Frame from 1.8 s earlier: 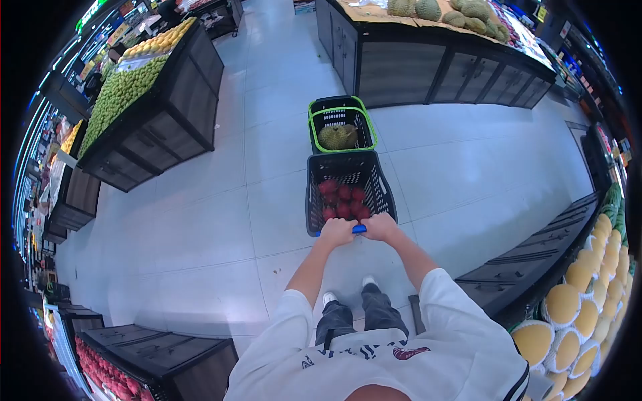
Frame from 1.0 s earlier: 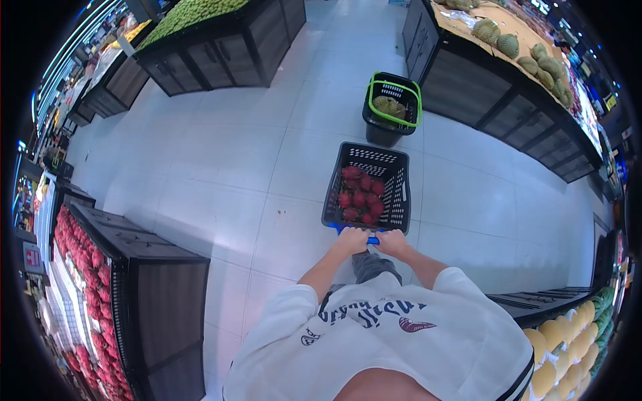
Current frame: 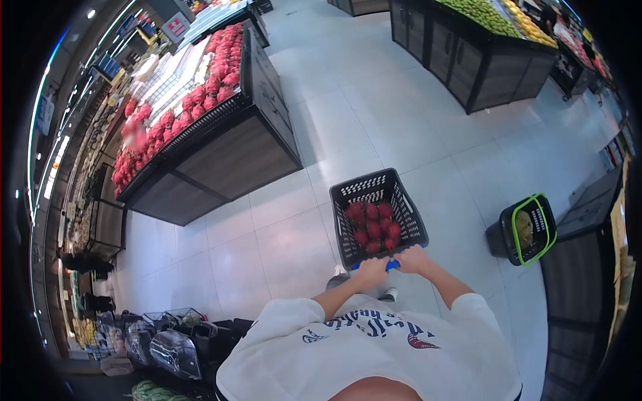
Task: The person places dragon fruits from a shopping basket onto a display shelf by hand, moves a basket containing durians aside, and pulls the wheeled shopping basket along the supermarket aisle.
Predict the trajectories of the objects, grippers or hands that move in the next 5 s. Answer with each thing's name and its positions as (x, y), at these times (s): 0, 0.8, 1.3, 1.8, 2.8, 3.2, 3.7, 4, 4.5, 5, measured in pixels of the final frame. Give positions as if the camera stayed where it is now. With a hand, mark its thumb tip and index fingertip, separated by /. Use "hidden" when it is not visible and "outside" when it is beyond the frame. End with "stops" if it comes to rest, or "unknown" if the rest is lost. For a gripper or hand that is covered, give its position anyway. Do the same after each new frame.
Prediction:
black wheeled shopping basket with blue handle: (377, 219) (333, 127) (324, 87) (312, 64) (292, 39) (295, 30) (285, 26) (277, 25) (274, 23) (266, 22)
left hand: (385, 272)/(387, 264) (349, 156)/(351, 152) (329, 109)/(329, 108) (312, 81)/(313, 81) (291, 48)/(292, 48) (292, 39)/(290, 42) (288, 32)/(288, 34) (283, 27)/(283, 29) (279, 24)/(280, 26) (275, 22)/(275, 24)
right hand: (397, 267)/(402, 263) (359, 155)/(365, 151) (338, 106)/(340, 104) (318, 77)/(321, 76) (297, 47)/(300, 46) (296, 37)/(297, 37) (289, 29)/(291, 29) (286, 27)/(287, 27) (282, 24)/(283, 24) (276, 21)/(277, 21)

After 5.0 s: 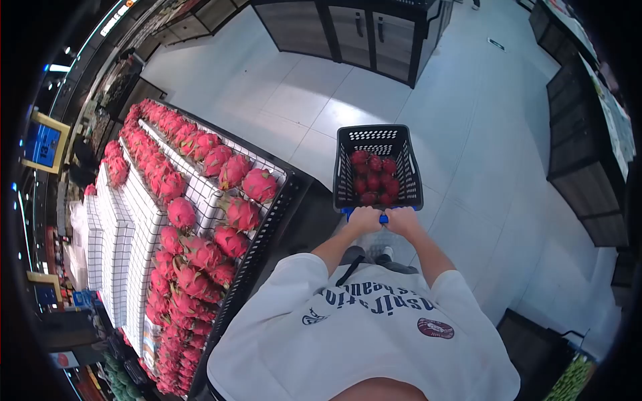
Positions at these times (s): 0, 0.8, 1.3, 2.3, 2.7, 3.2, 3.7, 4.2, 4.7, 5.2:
black wheeled shopping basket with blue handle: (377, 169) (330, 91) (318, 62) (252, 66) (236, 70) (218, 65) (203, 72) (184, 84) (173, 87) (166, 91)
left hand: (380, 223)/(377, 219) (366, 117)/(365, 118) (345, 76)/(342, 80) (278, 61)/(277, 64) (261, 58)/(261, 61) (235, 59)/(235, 61) (219, 65)/(218, 68) (197, 75)/(198, 77) (186, 77)/(186, 80) (177, 81)/(177, 83)
right hand: (385, 221)/(390, 217) (373, 114)/(375, 111) (347, 76)/(348, 74) (280, 59)/(281, 57) (263, 57)/(263, 55) (237, 59)/(237, 57) (219, 64)/(220, 63) (200, 74)/(199, 74) (185, 77)/(186, 77) (177, 80)/(178, 80)

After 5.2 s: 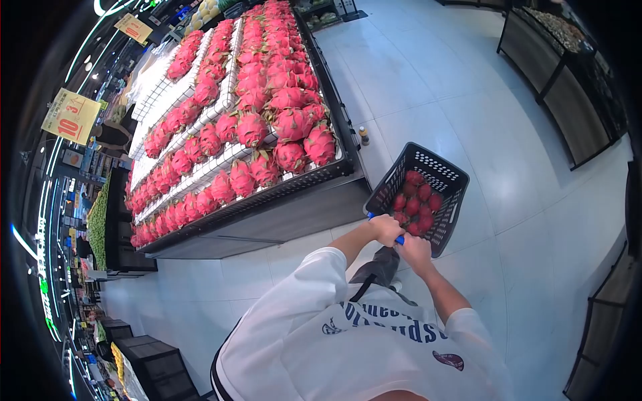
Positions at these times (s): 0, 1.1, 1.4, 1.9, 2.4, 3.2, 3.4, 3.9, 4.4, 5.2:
black wheeled shopping basket with blue handle: (418, 197) (429, 95) (426, 75) (420, 61) (394, 39) (378, 23) (374, 18) (365, 14) (345, 8) (325, 5)
left hand: (393, 242)/(396, 236) (443, 131)/(440, 130) (440, 105)/(437, 106) (436, 87)/(432, 90) (409, 58)/(407, 62) (390, 35)/(389, 38) (386, 28)/(384, 31) (379, 23)/(377, 26) (361, 12)/(361, 15) (340, 7)/(339, 9)
right hand: (400, 242)/(407, 242) (447, 128)/(451, 126) (443, 104)/(445, 104) (439, 87)/(441, 87) (414, 57)/(416, 57) (393, 35)/(395, 36) (389, 29)/(391, 31) (382, 21)/(383, 23) (365, 13)/(367, 13) (341, 6)/(342, 6)

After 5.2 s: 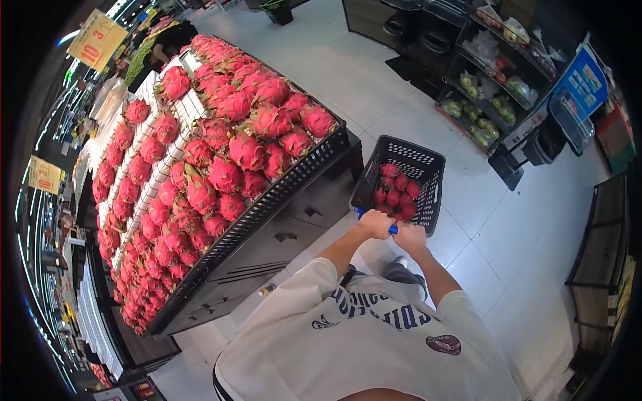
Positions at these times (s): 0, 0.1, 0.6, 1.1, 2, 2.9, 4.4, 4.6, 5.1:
black wheeled shopping basket with blue handle: (399, 184) (405, 177) (415, 145) (408, 103) (371, 55) (319, 43) (278, 26) (271, 26) (256, 26)
left hand: (388, 233)/(389, 226) (391, 223)/(391, 217) (404, 194)/(404, 186) (422, 145)/(423, 141) (398, 72)/(393, 73) (347, 48)/(346, 51) (292, 30)/(291, 33) (284, 28)/(283, 31) (267, 27)/(267, 29)
right hand: (395, 231)/(401, 231) (398, 221)/(404, 222) (409, 194)/(414, 192) (429, 144)/(432, 144) (400, 73)/(400, 70) (350, 48)/(351, 47) (293, 29)/(294, 29) (288, 29)/(288, 29) (271, 28)/(272, 26)

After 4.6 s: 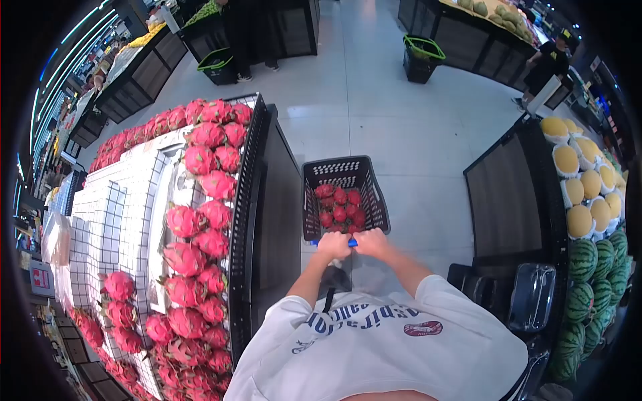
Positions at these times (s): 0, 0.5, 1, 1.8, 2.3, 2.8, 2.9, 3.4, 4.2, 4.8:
black wheeled shopping basket with blue handle: (344, 198) (334, 149) (334, 109) (305, 81) (284, 76) (266, 69) (262, 69) (240, 63) (193, 80) (171, 94)
left hand: (349, 247)/(347, 242) (339, 191)/(339, 187) (339, 141)/(337, 142) (328, 95)/(326, 98) (313, 80)/(310, 84) (294, 68)/(293, 72) (291, 69)/(290, 74) (265, 61)/(264, 65) (211, 73)/(211, 77) (187, 85)/(187, 88)
right hand: (356, 245)/(360, 241) (348, 189)/(352, 187) (345, 142)/(348, 141) (332, 95)/(332, 93) (319, 81)/(318, 81) (299, 68)/(298, 68) (296, 68)/(295, 69) (267, 60)/(267, 61) (214, 73)/(214, 73) (190, 85)/(190, 84)

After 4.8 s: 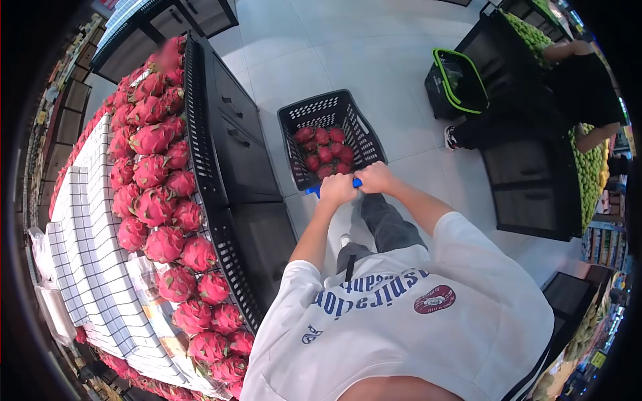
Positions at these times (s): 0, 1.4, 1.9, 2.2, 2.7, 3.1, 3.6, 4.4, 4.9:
black wheeled shopping basket with blue handle: (330, 139) (257, 31) (239, 15) (237, 11) (210, 14) (188, 25) (175, 33) (145, 51) (125, 75)
left hand: (353, 187)/(349, 183) (280, 45)/(280, 47) (259, 22)/(258, 25) (262, 17)/(261, 21) (235, 8)/(234, 11) (216, 14)/(216, 17) (205, 13)/(205, 17) (165, 31)/(165, 34) (140, 55)/(141, 57)
right hand: (359, 185)/(364, 180) (288, 43)/(290, 41) (264, 21)/(266, 19) (266, 15)/(266, 15) (238, 8)/(237, 7) (215, 10)/(215, 9) (207, 12)/(207, 11) (166, 32)/(165, 33) (144, 54)/(145, 55)

